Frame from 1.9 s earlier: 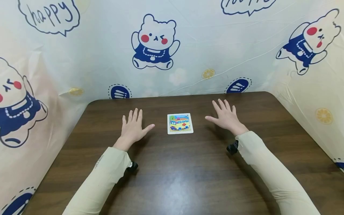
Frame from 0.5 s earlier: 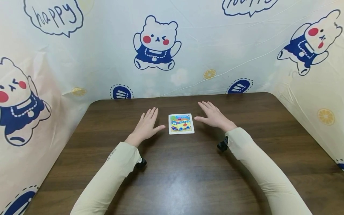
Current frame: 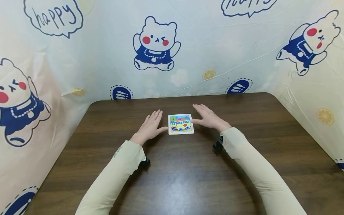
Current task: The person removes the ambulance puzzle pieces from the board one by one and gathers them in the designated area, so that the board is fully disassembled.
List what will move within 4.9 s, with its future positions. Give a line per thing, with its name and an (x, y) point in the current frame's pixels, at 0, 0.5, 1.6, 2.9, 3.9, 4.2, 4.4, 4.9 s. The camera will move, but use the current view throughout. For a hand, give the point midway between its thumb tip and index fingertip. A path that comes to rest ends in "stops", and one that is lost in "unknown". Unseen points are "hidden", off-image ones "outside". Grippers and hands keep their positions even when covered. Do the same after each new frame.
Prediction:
white ambulance puzzle board: (181, 124) (181, 124) hidden (182, 133) (184, 138) stops
green puzzle piece: (173, 119) (173, 119) hidden (174, 127) (175, 132) stops
blue puzzle piece with side tabs: (180, 118) (180, 118) hidden (181, 127) (183, 131) stops
blue and orange corner puzzle piece: (187, 118) (187, 118) hidden (188, 127) (190, 130) stops
right hand: (187, 113) (185, 120) unknown

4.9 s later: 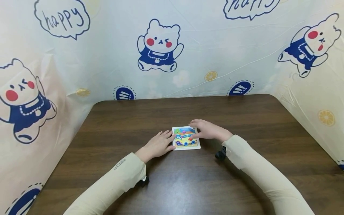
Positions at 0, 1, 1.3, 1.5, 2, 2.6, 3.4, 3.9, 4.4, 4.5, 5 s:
green puzzle piece: (177, 131) (177, 131) (177, 131) (177, 131) (179, 129) (179, 128) (180, 129) (187, 125) (195, 123) (196, 123) (203, 124)
right hand: (184, 132) (174, 133) (173, 133) (173, 132) (174, 130) (174, 130) (177, 128) (184, 124) (192, 121) (193, 121) (200, 122)

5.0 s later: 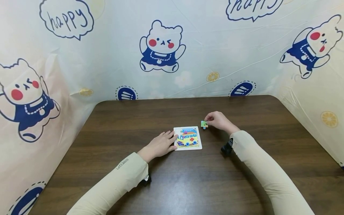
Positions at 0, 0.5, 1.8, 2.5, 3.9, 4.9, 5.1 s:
right hand: (201, 122) (204, 124) (205, 127) (203, 125) (189, 125) (180, 132) (179, 133)

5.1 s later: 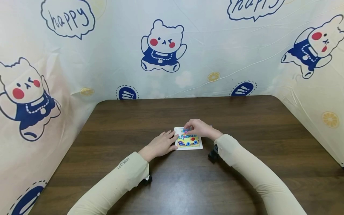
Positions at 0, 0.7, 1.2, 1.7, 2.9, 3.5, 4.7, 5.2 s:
blue puzzle piece with side tabs: (187, 131) (186, 130) (186, 130) (186, 130) (187, 129) (189, 126) (207, 122) (213, 124)
right hand: (180, 132) (178, 134) (178, 134) (178, 133) (181, 131) (183, 128) (202, 124) (209, 125)

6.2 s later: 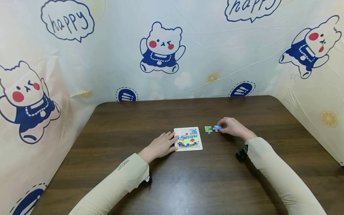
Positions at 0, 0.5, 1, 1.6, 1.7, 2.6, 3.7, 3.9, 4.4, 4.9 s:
right hand: (214, 129) (214, 129) (214, 129) (212, 126) (212, 125) (201, 124) (188, 132) (187, 134) stops

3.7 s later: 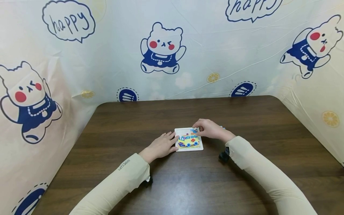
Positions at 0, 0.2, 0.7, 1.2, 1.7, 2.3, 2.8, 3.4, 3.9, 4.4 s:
blue and orange corner puzzle piece: (194, 131) (194, 131) (194, 131) (195, 132) (195, 131) (194, 131) (194, 131) (195, 130) (199, 128) (204, 126)
right hand: (189, 132) (188, 134) (187, 136) (187, 136) (187, 135) (188, 133) (188, 132) (190, 130) (194, 129) (200, 126)

